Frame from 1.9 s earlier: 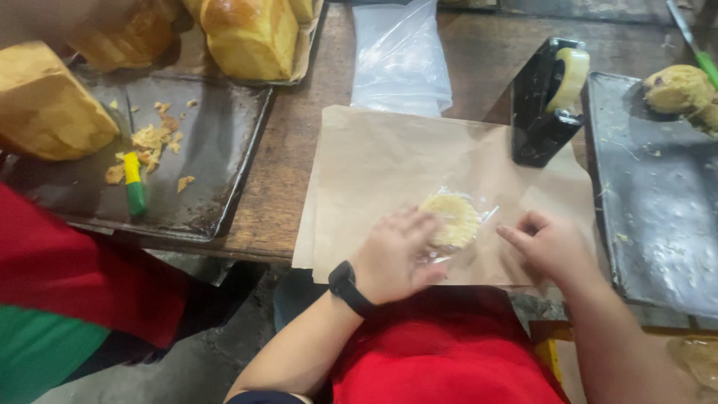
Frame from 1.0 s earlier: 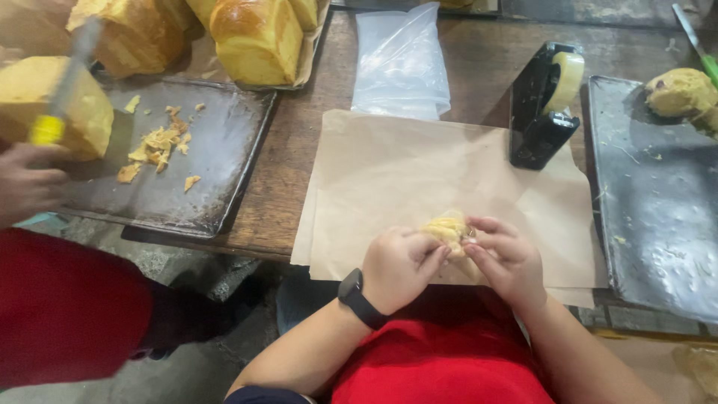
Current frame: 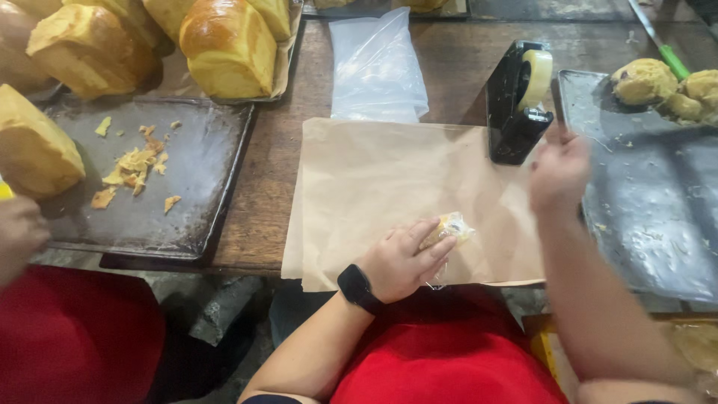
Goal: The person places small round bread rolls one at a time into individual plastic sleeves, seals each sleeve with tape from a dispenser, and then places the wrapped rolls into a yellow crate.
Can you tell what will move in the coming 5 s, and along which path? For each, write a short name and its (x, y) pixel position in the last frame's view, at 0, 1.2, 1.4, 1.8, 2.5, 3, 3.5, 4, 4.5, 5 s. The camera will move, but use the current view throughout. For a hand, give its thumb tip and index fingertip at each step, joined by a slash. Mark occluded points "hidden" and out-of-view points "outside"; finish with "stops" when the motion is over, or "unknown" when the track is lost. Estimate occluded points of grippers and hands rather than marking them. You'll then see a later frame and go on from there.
left hand: (443, 262)/(453, 236) (434, 252)/(450, 226) (433, 252)/(450, 228) (434, 247)/(429, 214) (436, 256)/(422, 199) (426, 257)/(414, 208) (433, 260)/(423, 230) (434, 237)/(440, 221) (431, 258)/(426, 236) (441, 261)/(435, 244)
right hand: (547, 143)/(548, 136) (489, 197)/(490, 207) (459, 225)/(463, 239) (451, 238)/(456, 242) (456, 267)/(452, 206) (467, 254)/(475, 246) (453, 249)/(461, 218) (459, 237)/(452, 214) (486, 232)/(467, 230) (538, 101)/(528, 110)

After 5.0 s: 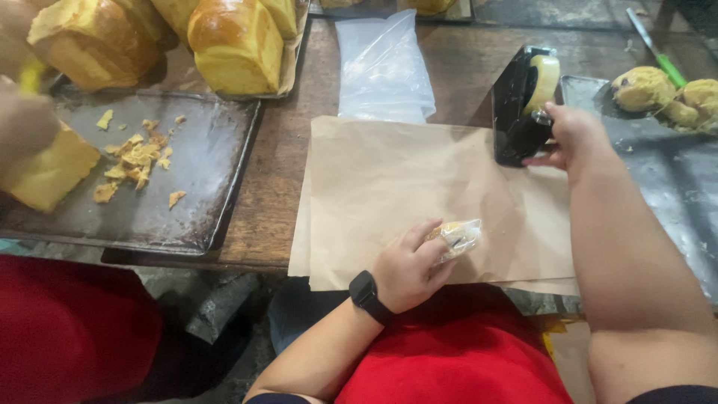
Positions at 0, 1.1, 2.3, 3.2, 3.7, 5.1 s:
round bread roll in clear plastic: (455, 237) (458, 233) (680, 350) hidden hidden hidden
left hand: (451, 261)/(446, 244) (445, 251)/(432, 242) (414, 235)/(414, 231) (351, 229)/(347, 212) (350, 227)/(345, 209) (403, 288)/(410, 258)
right hand: (547, 102)/(536, 111) (465, 243)/(481, 224) (659, 365)/(694, 343) (420, 146)/(413, 142) (386, 117)/(386, 114) (661, 108)/(651, 113)

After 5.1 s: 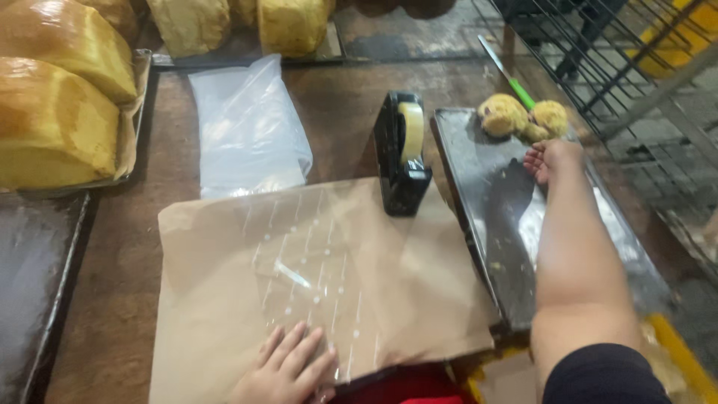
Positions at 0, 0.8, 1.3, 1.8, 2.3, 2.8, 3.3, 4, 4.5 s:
round bread roll with dark filling: (501, 114) (516, 143) (322, 308) (330, 307) (355, 318) (367, 293) (370, 298) (341, 321) (342, 319)
clear printed plastic sleeve: (305, 281) (336, 298) (336, 332) (336, 293) (359, 296) (371, 272) (380, 277) (346, 303) (349, 295)
left hand: (326, 385)/(328, 349) (322, 392)/(333, 369) outside (309, 286)/(302, 277) (359, 334)/(344, 294) (379, 321)/(372, 279) (373, 338)/(373, 296) (313, 352)/(324, 334) (322, 355)/(324, 333)
right hand: (538, 140)/(531, 145) (552, 152)/(525, 127) (351, 331)/(331, 304) (338, 278)/(340, 266) (360, 245)/(355, 224) (361, 219)/(357, 200) (367, 245)/(368, 238) (382, 304)/(376, 292) (409, 171)/(417, 147)

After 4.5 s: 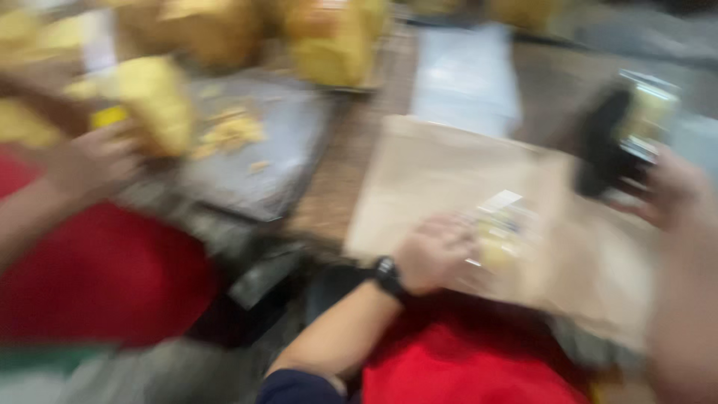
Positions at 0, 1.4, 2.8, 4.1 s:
round bread roll with dark filling: (497, 238) (493, 244) (504, 260) (517, 254)
clear printed plastic sleeve: (497, 233) (488, 244) (501, 260) (516, 254)
left hand: (465, 262)/(475, 244) (486, 207)/(481, 188) (489, 258)/(501, 254) (512, 278)/(516, 264)
right hand: (603, 147)/(622, 127) (530, 272)/(522, 265) (518, 261)/(519, 261) (535, 249)/(537, 268)

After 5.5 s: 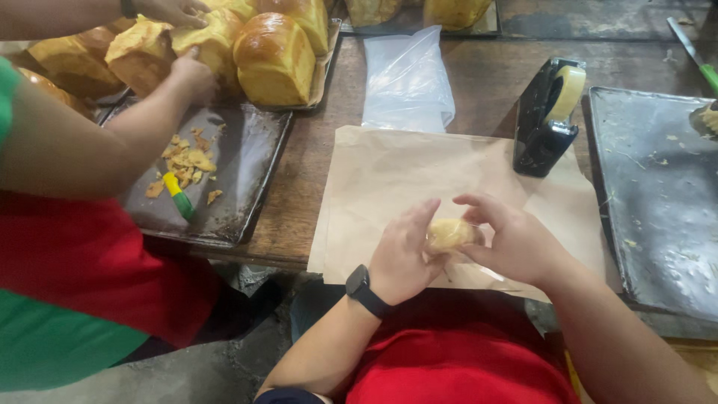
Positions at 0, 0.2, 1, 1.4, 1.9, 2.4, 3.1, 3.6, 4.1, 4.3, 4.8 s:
round bread roll with dark filling: (450, 235) (438, 236) (445, 225) (451, 233) (446, 232) (443, 231) (445, 231) (456, 236) (496, 235) (500, 241) outside
clear printed plastic sleeve: (451, 235) (441, 236) (445, 225) (449, 227) (447, 232) (447, 231) (446, 231) (456, 236) (496, 235) (500, 241) outside
left hand: (442, 254)/(426, 199) (440, 256)/(419, 199) (448, 251)/(439, 223) (447, 229)/(435, 201) (438, 256)/(440, 232) (439, 253)/(442, 235) (441, 257)/(442, 239) (431, 243)/(427, 233) (425, 233)/(428, 214) (431, 241)/(436, 227) (421, 238)/(415, 222)
right hand: (463, 253)/(464, 202) (480, 267)/(483, 227) (464, 242)/(460, 221) (470, 232)/(461, 206) (470, 221)/(464, 220) (565, 106)/(553, 112) (456, 235)/(471, 248) (454, 254)/(459, 210) (496, 261)/(509, 204) (496, 269)/(500, 211) outside

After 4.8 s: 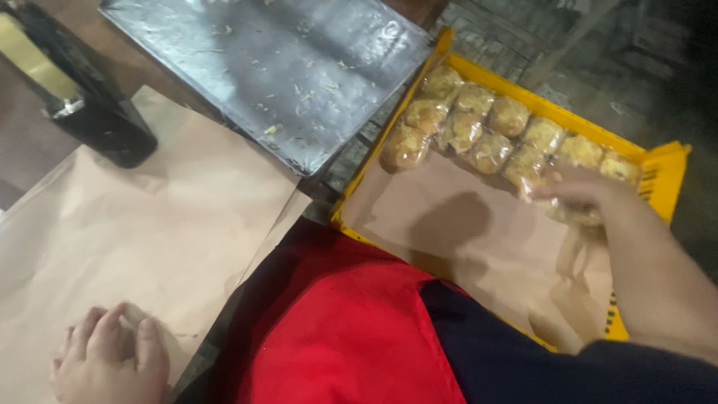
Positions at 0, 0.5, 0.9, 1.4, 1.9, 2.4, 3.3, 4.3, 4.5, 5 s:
round bread roll with dark filling: (564, 200) (441, 166) hidden hidden hidden hidden hidden hidden hidden hidden
round bread roll with dark filling: outside outside outside outside outside outside outside (101, 302) (112, 335) (135, 308)
clear printed plastic sleeve: (564, 200) (441, 166) hidden hidden hidden hidden hidden hidden hidden hidden
clear printed plastic sleeve: hidden hidden hidden hidden outside (64, 320) (167, 297) (86, 359) (90, 377) (123, 316)
left hand: (148, 322)/(122, 314) (151, 318)/(126, 308) (107, 375)/(60, 354) outside/(14, 396) outside (129, 397)/(7, 371) (224, 353)/(223, 347) outside outside (61, 340)/(52, 344)
right hand: (527, 193)/(537, 163) (432, 184)/(445, 144) (429, 129)/(440, 103) outside outside (165, 335)/(153, 328) outside (140, 298)/(100, 294) (165, 326)/(117, 337) (112, 282)/(127, 273)

